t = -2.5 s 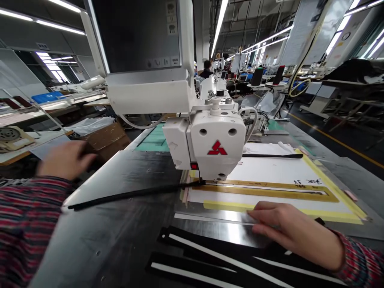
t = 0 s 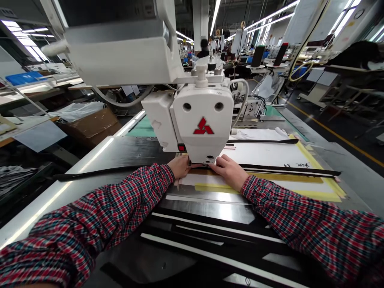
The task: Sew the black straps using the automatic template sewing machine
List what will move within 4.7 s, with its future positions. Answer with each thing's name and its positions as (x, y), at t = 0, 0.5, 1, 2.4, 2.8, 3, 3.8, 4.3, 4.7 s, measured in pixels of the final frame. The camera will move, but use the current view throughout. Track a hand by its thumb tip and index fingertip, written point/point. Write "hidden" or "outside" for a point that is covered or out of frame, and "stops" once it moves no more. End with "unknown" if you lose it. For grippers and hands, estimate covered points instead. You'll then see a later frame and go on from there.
black strap with white stripe: (267, 168) (258, 162) (270, 169) (267, 173) (267, 172) (261, 172) (236, 169) (232, 167) (241, 168)
white sewing template with yellow tape: (258, 166) (258, 166) (258, 166) (258, 166) (257, 162) (250, 162) (227, 162) stops
left hand: (191, 166)/(203, 166) (189, 169)/(204, 166) (204, 182)/(206, 170) (205, 183)/(205, 169) (205, 183)/(204, 169) (200, 183)/(200, 168) (180, 182)/(184, 166) (211, 191)/(220, 176) (227, 179)/(231, 169)
right hand: (217, 168)/(207, 166) (212, 172)/(205, 174) (212, 174)/(210, 174) (237, 174)/(236, 174) (237, 174)/(235, 174) (232, 174)/(231, 175) (214, 171)/(210, 170) (242, 163)/(236, 166) (246, 173)/(242, 172)

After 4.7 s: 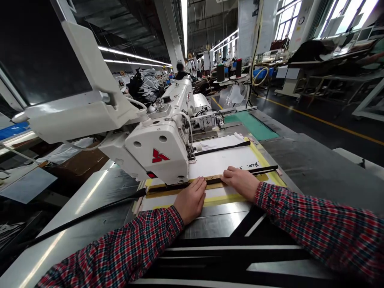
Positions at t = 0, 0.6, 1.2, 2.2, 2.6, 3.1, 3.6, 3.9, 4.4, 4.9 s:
black strap with white stripe: (216, 180) (215, 181) (215, 180) (212, 182) (207, 182) (194, 185) (181, 187) (176, 187) (173, 186) (173, 189)
white sewing template with yellow tape: (210, 174) (210, 174) (210, 174) (206, 175) (201, 175) (189, 178) (177, 180) (173, 181) stops
left hand: (205, 193)/(209, 182) (216, 203)/(212, 181) (232, 202)/(222, 178) (188, 206)/(184, 185) (180, 209)/(179, 186) (166, 210)/(167, 189) (153, 210)/(156, 190) (147, 208)/(152, 190) (199, 209)/(201, 188) (215, 202)/(210, 181)
right hand: (226, 182)/(222, 181) (226, 183)/(223, 179) (225, 185)/(225, 184) (230, 185)/(232, 185) (224, 187)/(228, 188) (211, 188)/(215, 191) (198, 189)/(201, 192) (199, 185)/(194, 186) (222, 174)/(217, 177) (222, 186)/(221, 184)

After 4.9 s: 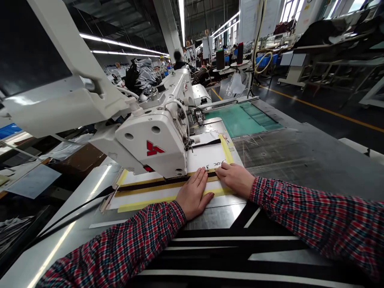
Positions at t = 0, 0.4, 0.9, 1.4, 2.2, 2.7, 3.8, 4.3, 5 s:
black strap with white stripe: (173, 182) (172, 180) (173, 181) (171, 181) (163, 183) (151, 185) (151, 186) (118, 193) (109, 193)
black strap with white stripe: (222, 238) (222, 238) (222, 238) (222, 238) (222, 238) (222, 238) (201, 237) (205, 239) (250, 167)
white sewing template with yellow tape: (172, 174) (172, 174) (172, 174) (172, 174) (161, 175) (150, 178) (232, 165) stops
left hand: (215, 195)/(210, 174) (227, 199)/(217, 171) (228, 200)/(218, 172) (194, 209)/(193, 186) (179, 205)/(176, 182) (165, 205)/(165, 183) (137, 188)/(138, 182) (99, 196)/(99, 198) (162, 181)/(168, 179)
right hand: (222, 179)/(221, 177) (222, 179)/(219, 176) (228, 180)/(222, 175) (227, 178)/(222, 176) (217, 179)/(212, 179) (204, 181)/(202, 181) (182, 234)/(183, 226) (180, 256)/(171, 240) (220, 172)/(208, 169)

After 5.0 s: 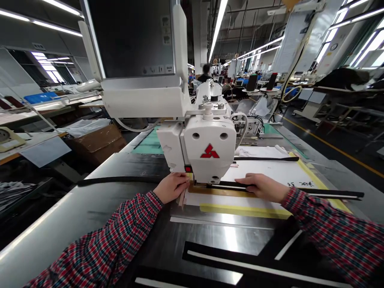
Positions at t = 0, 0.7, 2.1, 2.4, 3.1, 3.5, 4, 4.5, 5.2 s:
black strap with white stripe: (273, 190) (266, 188) (274, 191) (275, 191) (274, 191) (264, 190) (247, 189) (238, 187) (244, 188)
white sewing template with yellow tape: (255, 182) (255, 182) (255, 182) (255, 182) (255, 182) (251, 182) (237, 181) (228, 179) (228, 179)
right hand: (247, 187)/(233, 181) (227, 183)/(217, 185) (235, 194)/(231, 193) (241, 194)/(237, 194) (247, 195)/(246, 194) (239, 195)/(237, 194) (224, 193)/(223, 191) (237, 183)/(231, 185) (249, 194)/(248, 194)

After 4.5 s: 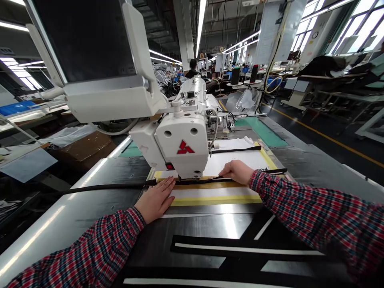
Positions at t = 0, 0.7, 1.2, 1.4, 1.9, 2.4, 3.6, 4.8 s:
black strap with white stripe: (221, 179) (226, 180) (227, 179) (227, 179) (223, 179) (224, 181) (202, 181) (184, 181)
white sewing template with yellow tape: (215, 174) (215, 174) (215, 174) (215, 174) (215, 174) (216, 174) (199, 174) (184, 174)
left hand: (174, 198)/(179, 184) (221, 197)/(220, 181) (231, 196)/(230, 180) (231, 196)/(230, 180) (231, 197)/(229, 180) (194, 200)/(192, 182) (174, 201)/(176, 181) (204, 208)/(210, 188)
right hand: (222, 176)/(217, 178) (234, 185)/(233, 185) (238, 183)/(236, 183) (236, 186)/(237, 185) (243, 186)/(244, 185) (243, 184)/(243, 185) (220, 186)/(222, 188) (231, 173)/(223, 176)

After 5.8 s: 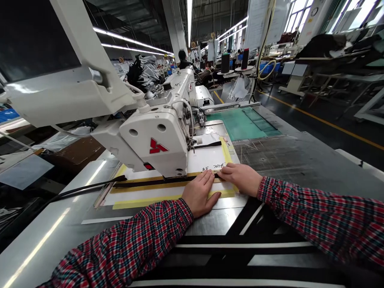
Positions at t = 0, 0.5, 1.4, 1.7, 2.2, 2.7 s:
black strap with white stripe: (173, 179) (175, 179) (171, 180) (166, 181) (154, 182) (152, 183)
white sewing template with yellow tape: (173, 172) (173, 172) (166, 173) (161, 174) (151, 175) (147, 176)
left hand: (221, 193)/(217, 174) (218, 198)/(214, 176) (173, 196)/(173, 180) (165, 197)/(168, 181) (152, 198)/(156, 181) (137, 192)/(136, 177)
right hand: (227, 179)/(221, 175) (229, 180)/(225, 177) (221, 181)/(217, 178) (213, 181)/(210, 178) (200, 183)/(199, 181) (196, 183)/(189, 179)

